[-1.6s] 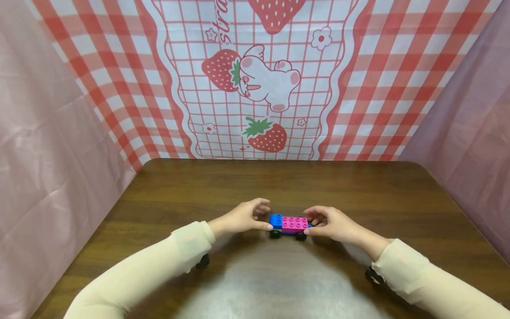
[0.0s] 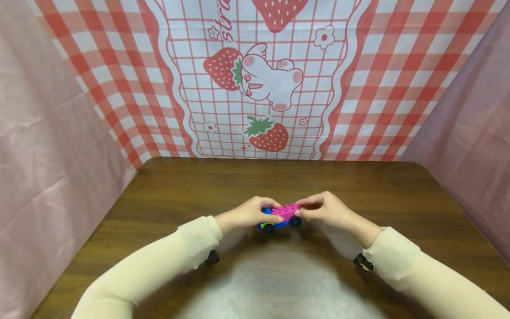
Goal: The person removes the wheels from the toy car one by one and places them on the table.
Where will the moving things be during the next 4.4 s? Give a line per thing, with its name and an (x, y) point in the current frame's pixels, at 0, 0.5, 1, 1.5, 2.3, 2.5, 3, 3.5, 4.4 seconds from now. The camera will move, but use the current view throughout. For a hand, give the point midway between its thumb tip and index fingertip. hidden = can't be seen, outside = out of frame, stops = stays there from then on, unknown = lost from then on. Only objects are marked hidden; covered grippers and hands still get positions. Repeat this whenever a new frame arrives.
pink and blue toy car: (280, 217) (280, 209) (279, 206) (276, 199) stops
black toy wheel: (296, 222) (296, 209) (294, 202) (289, 194) (284, 190) stops
black toy wheel: (268, 228) (271, 222) (272, 221) (270, 217) (266, 214) (268, 214) (269, 216) (270, 213) (268, 212)
left hand: (287, 214) (288, 205) (289, 205) (285, 200) (281, 195) stops
right hand: (300, 209) (299, 197) (296, 192) (294, 181) (298, 183) (296, 188) (290, 199) (293, 193) (290, 195)

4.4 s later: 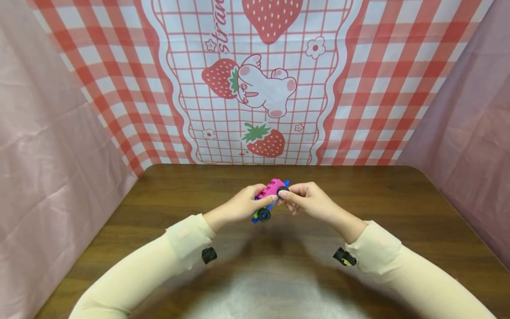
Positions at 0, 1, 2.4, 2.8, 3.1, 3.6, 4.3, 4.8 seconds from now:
black toy wheel: (282, 192) (278, 191) (291, 183) (299, 182) (305, 181) (314, 178) (316, 181) (314, 184)
right hand: (285, 198) (283, 200) (298, 187) (306, 186) (311, 184) (321, 180) (322, 183) (319, 187)

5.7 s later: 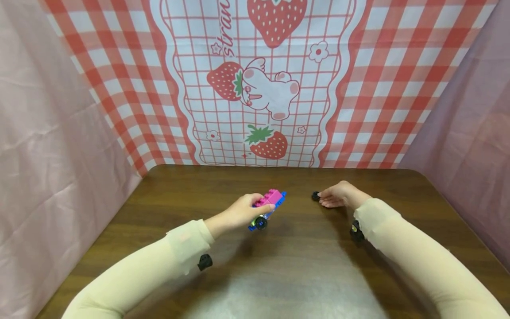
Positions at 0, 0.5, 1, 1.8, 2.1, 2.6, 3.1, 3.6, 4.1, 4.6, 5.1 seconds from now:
pink and blue toy car: (268, 207) (269, 210) (268, 212) (273, 214) (273, 213) (274, 204) (276, 195) (277, 194) (278, 195) (278, 195) (273, 196)
black toy wheel: (261, 222) (262, 225) (262, 227) (269, 230) (271, 228) (271, 217) (274, 207) (276, 204) (277, 210) (276, 210) (273, 210)
left hand: (276, 207) (277, 209) (277, 211) (279, 213) (279, 212) (279, 202) (282, 193) (284, 194) (284, 200) (284, 200) (280, 200)
right hand: (321, 196) (324, 196) (324, 196) (327, 198) (328, 196) (330, 194) (313, 196) (292, 204) (284, 215) (281, 217) (280, 214)

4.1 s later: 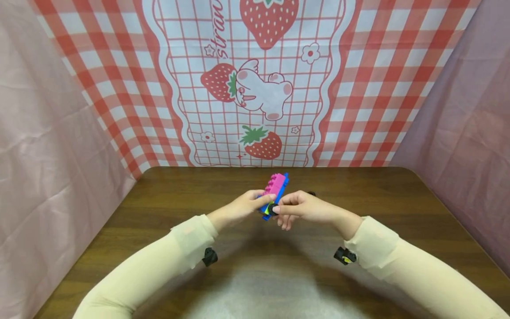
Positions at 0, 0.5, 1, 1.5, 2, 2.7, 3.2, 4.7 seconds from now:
black toy wheel: (273, 209) (271, 209) (268, 209) (269, 213) (269, 211) (274, 211) (269, 209) (293, 188)
right hand: (280, 213) (276, 216) (276, 212) (275, 216) (275, 214) (281, 213) (277, 214) (301, 191)

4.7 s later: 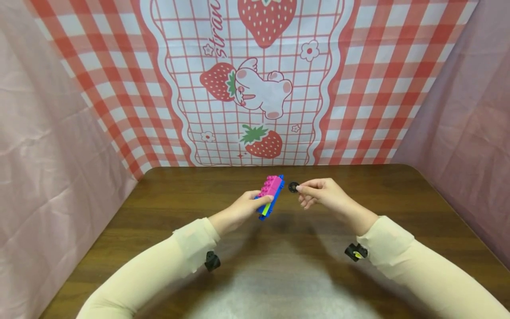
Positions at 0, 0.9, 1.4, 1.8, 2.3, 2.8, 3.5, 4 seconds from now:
black toy wheel: (293, 187) (307, 180) (315, 180) (320, 180) (324, 186) (323, 192) stops
right hand: (301, 189) (315, 181) (322, 179) (327, 181) (328, 185) (328, 190) stops

